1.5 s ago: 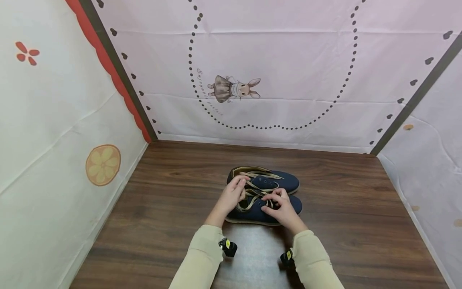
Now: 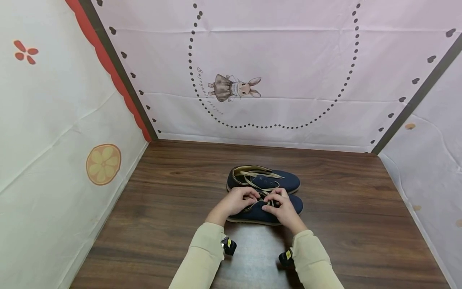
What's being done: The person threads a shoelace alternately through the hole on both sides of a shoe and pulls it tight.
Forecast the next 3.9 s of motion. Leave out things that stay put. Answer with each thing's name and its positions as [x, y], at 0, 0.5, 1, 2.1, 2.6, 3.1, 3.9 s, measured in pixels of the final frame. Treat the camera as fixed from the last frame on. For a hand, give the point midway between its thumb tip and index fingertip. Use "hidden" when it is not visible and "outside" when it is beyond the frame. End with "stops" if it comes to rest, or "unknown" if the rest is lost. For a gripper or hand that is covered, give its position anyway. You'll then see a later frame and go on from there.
right hand: [253, 204] [254, 203] [254, 202] [254, 202] [254, 202] [253, 202] [260, 190]

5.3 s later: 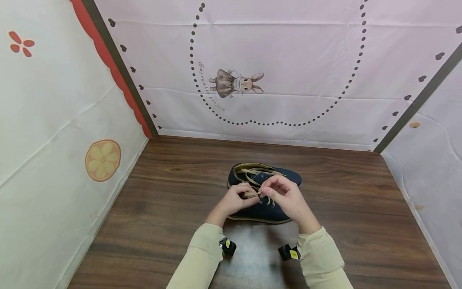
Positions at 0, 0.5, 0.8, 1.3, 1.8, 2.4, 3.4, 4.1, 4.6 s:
beige shoelace: [260, 195] [251, 198] [250, 199] [250, 199] [260, 208] [261, 201] [263, 200] [255, 199] [257, 203]
left hand: [247, 196] [217, 191] [207, 195] [214, 195] [249, 202] [249, 203] [252, 202] [222, 177] [213, 181]
right hand: [254, 189] [256, 187] [259, 185] [259, 186] [251, 197] [254, 180] [258, 187] [264, 193] [264, 195]

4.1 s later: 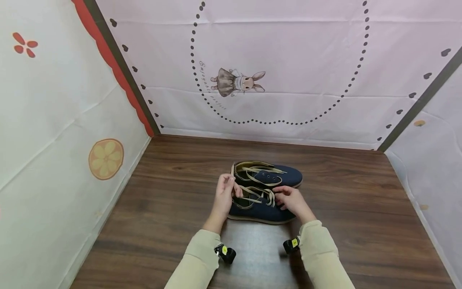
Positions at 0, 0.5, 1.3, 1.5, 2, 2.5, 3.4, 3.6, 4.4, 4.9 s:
left hand: [223, 176] [215, 180] [234, 174] [242, 183] [244, 188] [246, 189] [249, 188] [250, 187] [209, 170] [220, 179]
right hand: [265, 192] [266, 195] [266, 192] [257, 189] [253, 186] [254, 187] [251, 185] [250, 179] [264, 187] [270, 176]

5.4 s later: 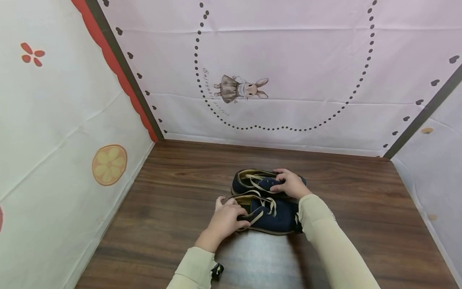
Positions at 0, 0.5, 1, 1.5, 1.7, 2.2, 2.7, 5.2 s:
navy blue shoe: [266, 216] [252, 197] [258, 175] stops
navy blue shoe: [269, 182] [283, 169] [273, 202] [266, 220] stops
beige shoelace: [257, 180] [257, 180] [257, 180] [257, 180] [257, 180] [261, 218] [268, 208] [258, 257]
left hand: [239, 219] [227, 197] [230, 178] [235, 177] [242, 190] [244, 211] [261, 203] [249, 235]
right hand: [263, 186] [279, 168] [270, 200] [259, 220] [270, 209] [264, 218] [263, 198] [274, 235]

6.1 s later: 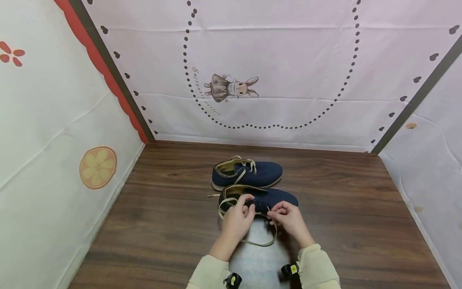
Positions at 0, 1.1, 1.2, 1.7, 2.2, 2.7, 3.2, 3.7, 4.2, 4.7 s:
navy blue shoe: [258, 201] [258, 200] [258, 200] [258, 200] [256, 202] [257, 209] stops
beige shoelace: [266, 237] [266, 234] [267, 234] [268, 231] [265, 213] [265, 210] [265, 200] [264, 211] stops
left hand: [245, 201] [253, 206] [248, 199] [248, 204] [247, 209] [245, 213] [243, 216] [245, 191] stops
right hand: [261, 211] [256, 203] [255, 203] [256, 204] [265, 188] [275, 172] [284, 163] [255, 199] stops

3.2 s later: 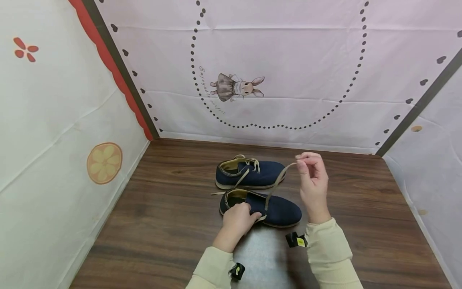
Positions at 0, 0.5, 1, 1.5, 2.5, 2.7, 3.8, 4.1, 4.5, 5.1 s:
beige shoelace: [269, 198] [267, 210] [267, 209] [268, 207] [267, 198] [267, 194] [266, 199] [266, 199] [267, 193] [270, 191]
left hand: [246, 215] [249, 190] [250, 189] [251, 190] [252, 192] [251, 192] [249, 192] [247, 192] [248, 206] [247, 210]
right hand: [289, 163] [259, 198] [261, 198] [261, 198] [269, 170] [262, 165] [257, 184] [256, 189] [255, 209] [250, 215]

